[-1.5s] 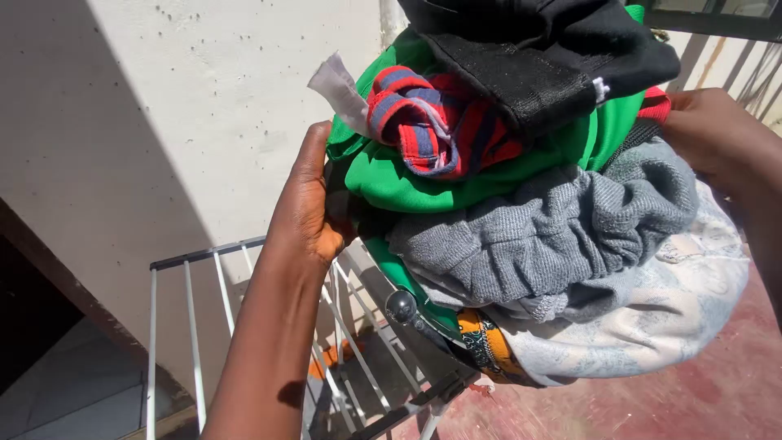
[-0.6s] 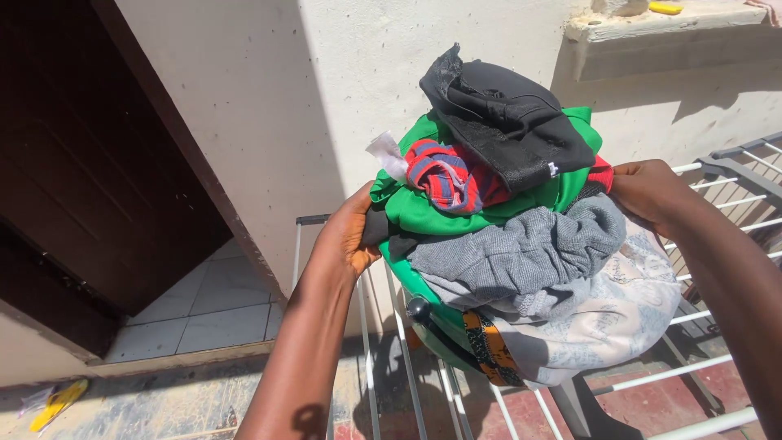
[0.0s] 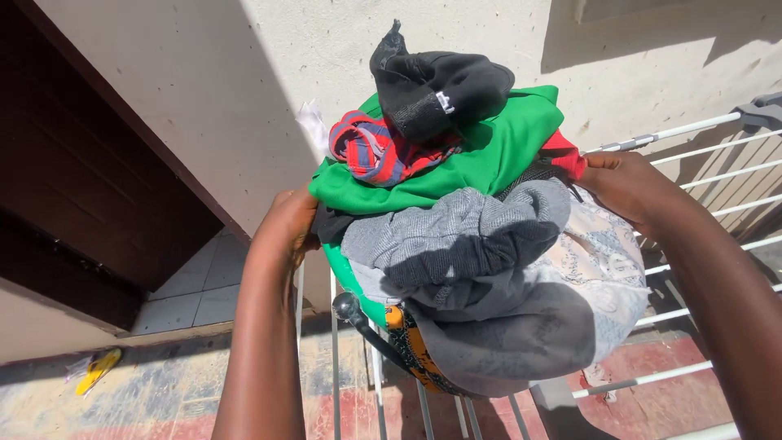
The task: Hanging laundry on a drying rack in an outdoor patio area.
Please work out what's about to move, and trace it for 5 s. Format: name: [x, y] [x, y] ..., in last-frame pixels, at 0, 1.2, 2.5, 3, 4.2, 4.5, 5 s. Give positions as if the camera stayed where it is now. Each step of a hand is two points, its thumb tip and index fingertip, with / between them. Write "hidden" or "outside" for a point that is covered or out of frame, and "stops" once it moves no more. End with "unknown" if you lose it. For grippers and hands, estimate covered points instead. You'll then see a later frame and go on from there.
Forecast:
black cap: [437, 88] [437, 88] [425, 101] [419, 99] outside outside outside
left hand: [328, 180]/[336, 196] [323, 266]/[307, 253] [434, 124]/[403, 137] [435, 130]/[397, 147] outside outside outside
right hand: [564, 174]/[558, 181] [569, 177]/[561, 177] [434, 166]/[428, 127] [443, 163]/[427, 132] outside outside outside

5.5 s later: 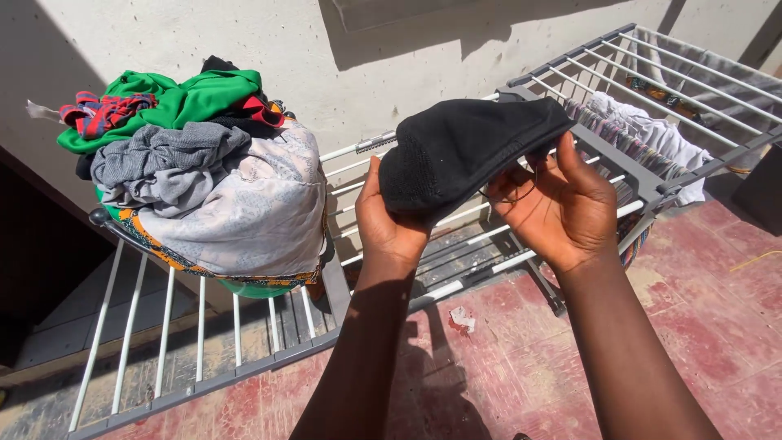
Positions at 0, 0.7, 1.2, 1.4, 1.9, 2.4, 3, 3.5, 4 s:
black cap: [464, 153] [586, 109] [644, 192] [609, 171] [699, 144] [728, 153] [646, 262] [638, 291] [603, 267]
left hand: [373, 160]/[405, 143] [506, 146]/[509, 136] [574, 174]/[573, 171] [614, 149]/[610, 149] outside/[708, 86] [680, 108]/[655, 124] [626, 229]/[633, 229] [610, 250]/[606, 253] [551, 214]/[540, 208]
right hand: [573, 135]/[530, 130] [662, 124]/[631, 110] outside/[741, 107] [736, 166]/[688, 183] [745, 126]/[727, 117] [769, 129]/[749, 118] [698, 235]/[680, 237] [636, 254]/[618, 254] [594, 233]/[588, 236]

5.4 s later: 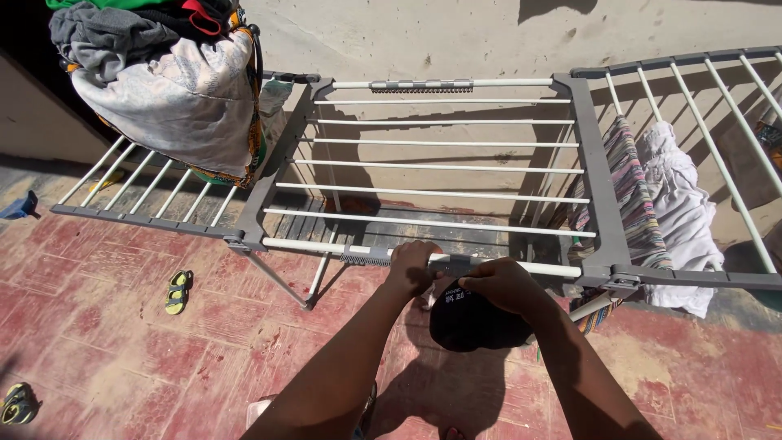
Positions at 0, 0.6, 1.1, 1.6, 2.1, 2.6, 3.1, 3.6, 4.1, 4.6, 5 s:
black cap: [479, 318] [498, 321] [470, 316] [467, 308] [469, 314] [474, 310] [468, 305] [466, 303] [469, 297] [470, 307] [474, 302]
left hand: [444, 277]/[439, 255] [435, 277]/[433, 257] [453, 278]/[462, 278] [450, 281]/[456, 280] [453, 289]/[459, 280] [452, 279]/[455, 278] [454, 278]/[460, 280] [453, 276]/[459, 275] [461, 282]/[464, 283] [451, 281]/[454, 283] [450, 290]/[454, 288]
right hand: [462, 284]/[466, 284] [484, 290]/[491, 288] [453, 284]/[462, 282] [457, 275]/[461, 269] [456, 279]/[463, 276] [460, 278]/[464, 275] [459, 271]/[460, 270] [458, 266]/[463, 267] [457, 274]/[462, 269] [461, 265]/[465, 262] [460, 268]/[466, 263]

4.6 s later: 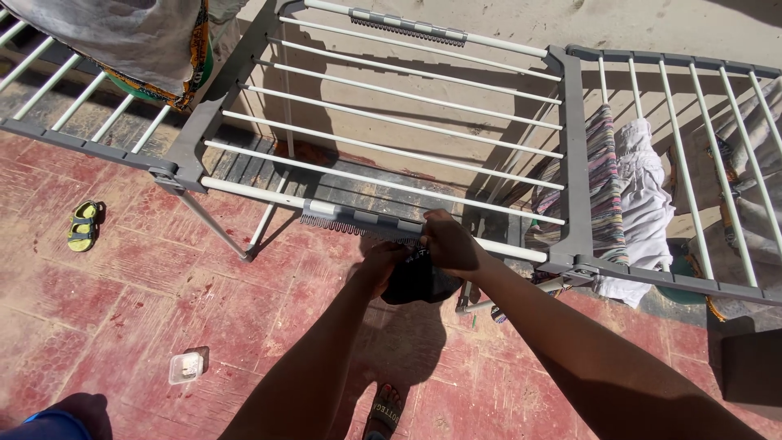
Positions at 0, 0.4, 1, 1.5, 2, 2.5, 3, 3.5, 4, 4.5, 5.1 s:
red and blue striped underwear: hidden hidden hidden outside outside outside outside outside [335, 10] [428, 171] [409, 153]
left hand: [406, 251]/[408, 254] [402, 258]/[406, 257] [399, 256]/[398, 252] [321, 206]/[322, 196] outside outside outside outside outside [428, 66]/[432, 113] [337, 52]/[360, 93]
right hand: [423, 237]/[427, 235] [421, 240]/[428, 236] [429, 248]/[424, 234] [383, 164]/[379, 165] outside outside outside outside outside [645, 181]/[646, 183] [450, 152]/[452, 144]

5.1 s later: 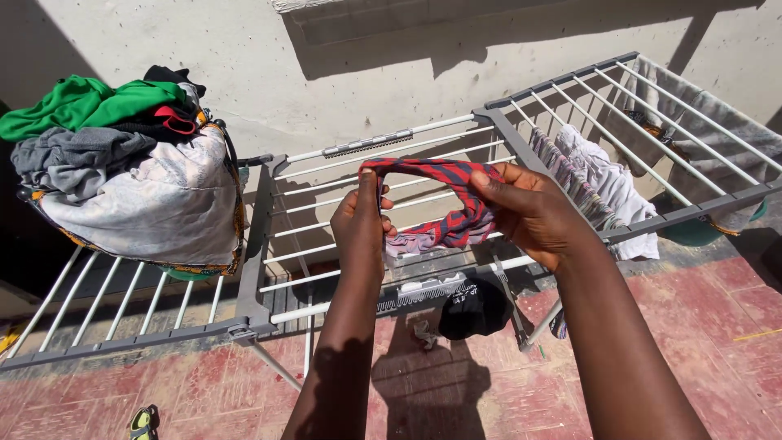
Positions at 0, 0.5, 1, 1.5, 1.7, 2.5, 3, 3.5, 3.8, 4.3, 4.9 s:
red and blue striped underwear: [440, 203] [375, 274] [408, 280] [515, 287] [515, 318] [544, 257] [505, 293] [459, 307] [457, 330] [456, 326] [463, 327]
left hand: [366, 172]/[384, 189] [369, 250]/[378, 243] [360, 238]/[370, 238] [471, 272]/[474, 274] [487, 268]/[485, 274] [495, 286]/[491, 282] [482, 284]/[479, 295] [421, 301]/[409, 303] [434, 325]/[432, 318] [435, 301]/[445, 307] [433, 304]/[437, 304]
right hand: [465, 189]/[461, 187] [392, 237]/[382, 233] [440, 255]/[452, 240] [557, 260]/[548, 270] [553, 323]/[560, 313] [573, 205]/[565, 215] [527, 208]/[515, 219] [499, 279]/[497, 276] [452, 301]/[457, 304] [445, 291]/[448, 296] [438, 292]/[445, 288]

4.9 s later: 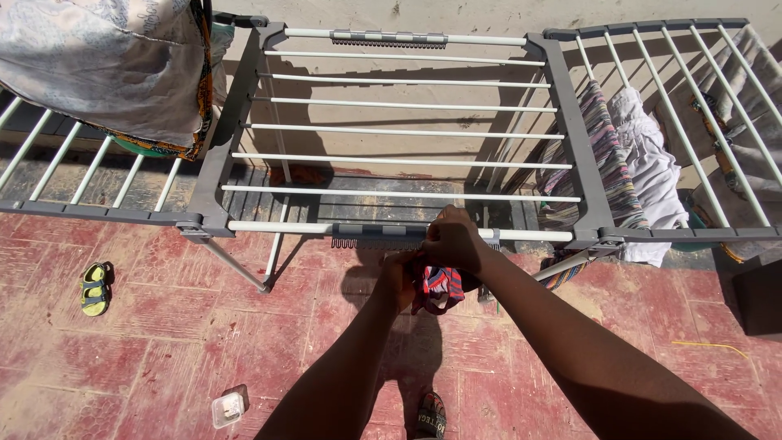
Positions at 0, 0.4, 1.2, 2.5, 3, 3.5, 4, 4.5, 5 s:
red and blue striped underwear: [440, 286] [438, 282] [424, 282] hidden hidden hidden [425, 267] stops
black underwear with red waistband: outside outside outside outside outside outside outside [375, 197] [544, 243]
left hand: [415, 253]/[420, 254] [418, 254]/[423, 257] [427, 258]/[428, 258] outside outside outside outside [334, 125]/[331, 118] [524, 180]/[492, 163]
right hand: [425, 244]/[433, 243] [425, 237]/[435, 236] [424, 231]/[432, 223] outside outside outside outside [476, 159]/[466, 140] [606, 217]/[628, 189]

